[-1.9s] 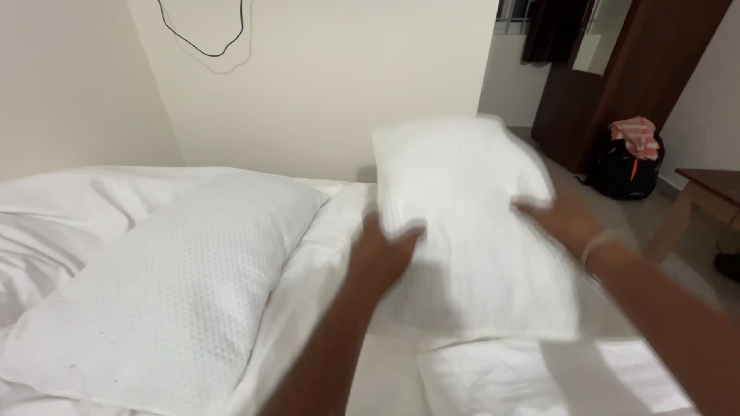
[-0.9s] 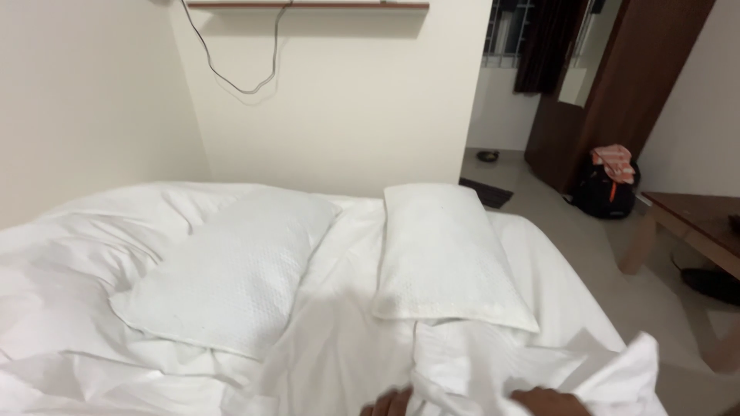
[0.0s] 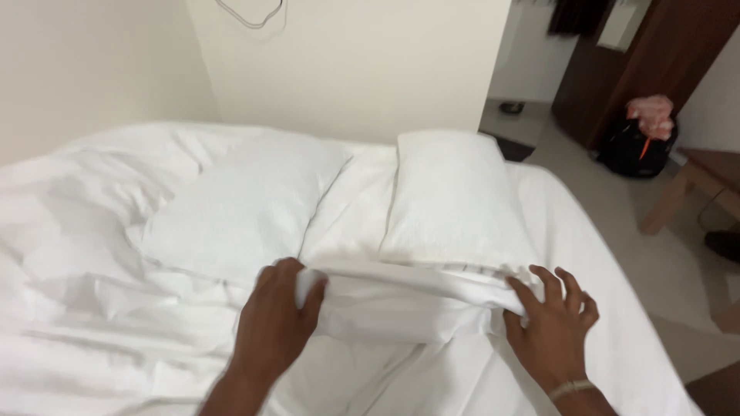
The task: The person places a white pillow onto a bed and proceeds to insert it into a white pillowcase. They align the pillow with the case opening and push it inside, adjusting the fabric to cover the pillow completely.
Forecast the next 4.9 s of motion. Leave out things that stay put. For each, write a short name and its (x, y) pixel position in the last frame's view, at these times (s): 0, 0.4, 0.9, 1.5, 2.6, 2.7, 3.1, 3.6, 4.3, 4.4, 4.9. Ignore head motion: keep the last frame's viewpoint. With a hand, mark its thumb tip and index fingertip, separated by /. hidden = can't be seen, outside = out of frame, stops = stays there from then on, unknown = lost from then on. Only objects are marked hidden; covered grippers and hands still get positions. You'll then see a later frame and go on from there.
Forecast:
white textured pillow: (252, 206) (252, 206) (252, 206) (252, 206) (253, 198) (284, 239) (379, 312) (444, 362) stops
white pillowcase: (410, 303) (399, 334) (149, 249) (86, 314) (92, 314) (82, 321) (124, 305) (106, 322) (110, 320) (111, 318) (169, 348)
left hand: (309, 289)/(295, 272) (294, 343)/(284, 323) (4, 281)/outside (274, 312)/(240, 276) (281, 319)/(244, 304) (277, 320)/(246, 306) (251, 363)/(241, 299) (213, 341)/(216, 342) (227, 367)/(234, 357) (227, 354)/(234, 347) (242, 344)/(258, 311)
right hand: (519, 318)/(516, 283) (505, 328)/(516, 304) (320, 293)/(320, 260) (358, 341)/(347, 333) (363, 172)/(363, 169) (412, 178)/(406, 173) unknown

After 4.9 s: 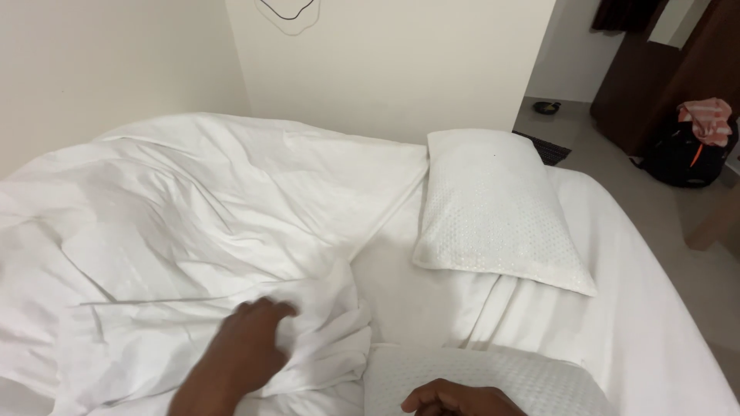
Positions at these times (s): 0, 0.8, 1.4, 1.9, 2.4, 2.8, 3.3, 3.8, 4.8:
white textured pillow: (491, 381) (491, 381) (491, 381) (491, 381) (491, 381) (423, 376) (445, 390) stops
white pillowcase: (214, 347) (470, 365) (470, 318) (475, 316) (456, 307) (414, 296) (418, 316) (435, 313) (433, 330)
crumpled off-white pillowcase: (185, 352) (185, 352) (185, 352) (194, 336) (196, 327) stops
left hand: (285, 348)/(300, 313) (463, 377)/(484, 322) (342, 360)/(342, 303) (298, 337)/(279, 299) (359, 352)/(345, 342) (304, 320)/(298, 313) (310, 369)/(325, 346) (333, 350)/(343, 317) (312, 375)/(321, 334)
right hand: (421, 411)/(409, 402) (463, 359)/(473, 325) (596, 370)/(587, 337) (584, 351)/(571, 351) (587, 356)/(577, 346) (543, 348)/(537, 340) (517, 360)/(516, 335) (549, 363)/(535, 346) (527, 370)/(517, 344)

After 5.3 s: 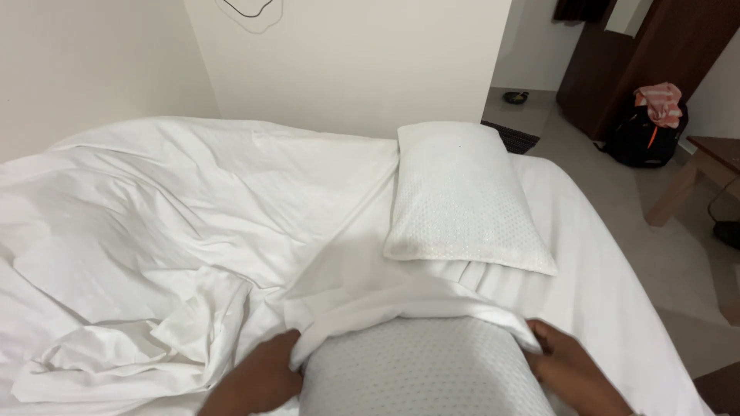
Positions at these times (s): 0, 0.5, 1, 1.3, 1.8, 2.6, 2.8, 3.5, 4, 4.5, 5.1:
white textured pillow: (422, 372) (415, 371) (415, 371) (415, 371) (415, 371) (416, 381) (414, 386) (421, 361) (421, 368) (420, 380) (421, 375)
white pillowcase: (407, 300) (404, 320) (401, 323) (397, 325) (398, 309) (399, 319) (399, 320) (409, 282) (405, 294) (410, 315) (410, 312)
left hand: (294, 379)/(298, 337) (285, 364)/(293, 339) (288, 304)/(287, 317) (279, 322)/(272, 330) (262, 321)/(257, 319) (335, 346)/(328, 322) (308, 359)/(312, 325) (311, 333)/(307, 283) (331, 340)/(325, 308) (311, 355)/(306, 322) (353, 337)/(361, 317)
right hand: (511, 348)/(512, 335) (523, 340)/(510, 328) (516, 297)/(509, 296) (498, 306)/(495, 300) (511, 294)/(520, 284) (478, 325)/(480, 320) (484, 327)/(484, 329) (518, 337)/(516, 310) (487, 327)/(480, 307) (497, 333)/(496, 302) (489, 340)/(467, 311)

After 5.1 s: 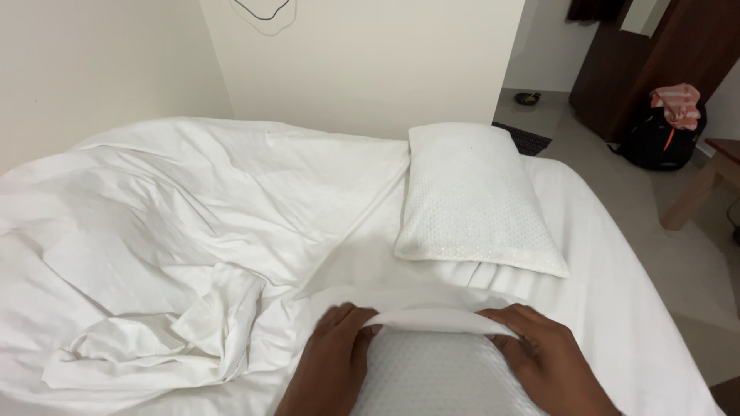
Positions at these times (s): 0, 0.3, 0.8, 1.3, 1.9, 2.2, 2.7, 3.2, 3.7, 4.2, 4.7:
white textured pillow: (434, 372) (442, 381) (431, 363) (425, 360) (434, 371) (426, 381) (424, 379) (430, 381) (436, 352) (429, 375) (426, 367)
white pillowcase: (422, 312) (425, 325) (416, 305) (410, 293) (410, 288) (411, 306) (413, 306) (418, 312) (418, 258) (414, 300) (416, 291)
left hand: (366, 335)/(374, 315) (380, 344)/(366, 344) (326, 400)/(318, 367) (312, 349)/(309, 324) (343, 324)/(338, 276) (310, 343)/(327, 313) (306, 363)/(312, 325) (309, 379)/(314, 352) (338, 331)/(330, 289) (297, 345)/(306, 337) (328, 329)/(326, 277)
right hand: (499, 341)/(478, 312) (484, 340)/(485, 335) (496, 359)/(498, 334) (505, 342)/(504, 327) (492, 306)/(498, 294) (500, 328)/(482, 312) (512, 335)/(500, 317) (510, 364)/(504, 339) (507, 363)/(504, 343) (524, 348)/(512, 333) (509, 318)/(508, 279)

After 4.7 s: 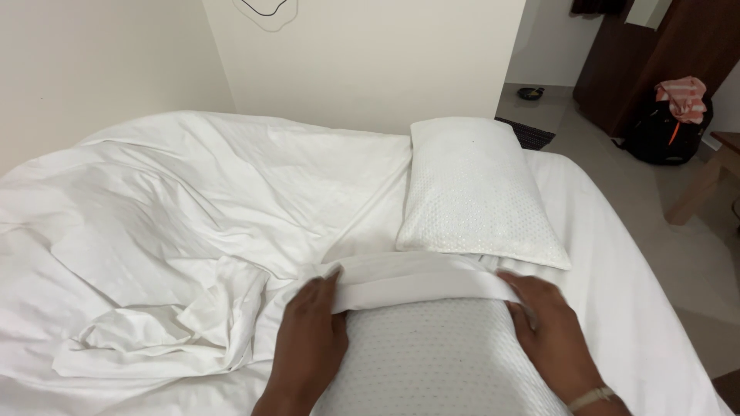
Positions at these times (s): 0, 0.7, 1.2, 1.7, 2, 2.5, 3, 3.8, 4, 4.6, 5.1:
white textured pillow: (428, 356) (428, 361) (426, 363) (425, 366) (425, 369) (425, 374) (419, 340) (426, 357) stops
white pillowcase: (419, 281) (417, 287) (413, 286) (411, 290) (410, 293) (414, 304) (413, 264) (415, 276) (416, 283) (418, 281) (412, 276)
left hand: (330, 319)/(328, 267) (324, 333)/(344, 303) (340, 326)/(352, 309) (352, 327)/(346, 324) (361, 332)/(346, 339) (311, 379)/(317, 334) (340, 321)/(326, 299) (365, 325)/(355, 316) (364, 326)/(351, 323) (365, 325)/(351, 307) (312, 343)/(320, 312)
right hand: (511, 308)/(511, 270) (511, 322)/(503, 300) (499, 307)/(492, 302) (493, 325)/(497, 329) (491, 331)/(499, 321) (522, 368)/(507, 328) (510, 310)/(503, 296) (479, 320)/(481, 312) (481, 324)/(480, 321) (501, 326)/(501, 313) (502, 337)/(499, 309)

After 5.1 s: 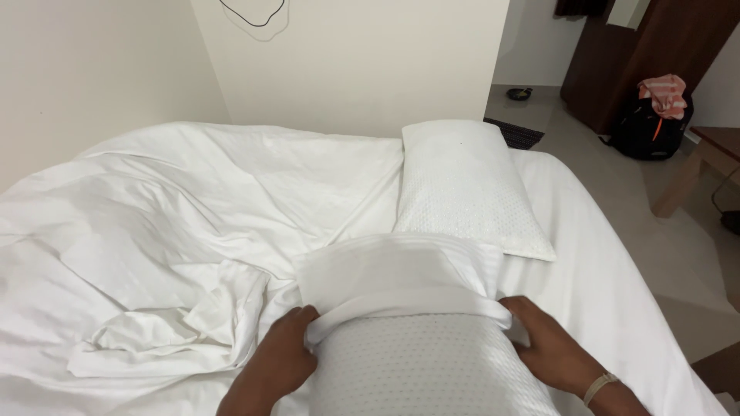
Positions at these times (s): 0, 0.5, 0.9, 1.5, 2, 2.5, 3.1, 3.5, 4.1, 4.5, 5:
white textured pillow: (419, 361) (420, 340) (414, 351) (427, 347) (422, 343) (409, 355) (416, 357) (418, 339) (417, 329) (416, 343) (412, 355)
white pillowcase: (405, 280) (407, 261) (404, 276) (411, 279) (406, 273) (400, 285) (404, 288) (405, 269) (406, 254) (397, 268) (399, 277)
left hand: (310, 347)/(317, 317) (330, 323)/(321, 306) (336, 335)/(321, 322) (333, 340)/(328, 335) (364, 320)/(358, 310) (321, 323)/(320, 320) (340, 335)/(331, 321) (342, 329)/(327, 288) (330, 311)/(318, 291) (382, 313)/(347, 284) (367, 325)/(356, 322)
right hand: (491, 335)/(488, 309) (500, 319)/(499, 291) (484, 326)/(482, 311) (497, 323)/(501, 310) (480, 320)/(478, 306) (475, 316)/(478, 317) (488, 325)/(491, 321) (498, 330)/(494, 304) (498, 311)/(499, 296) (468, 319)/(463, 292) (474, 326)/(469, 317)

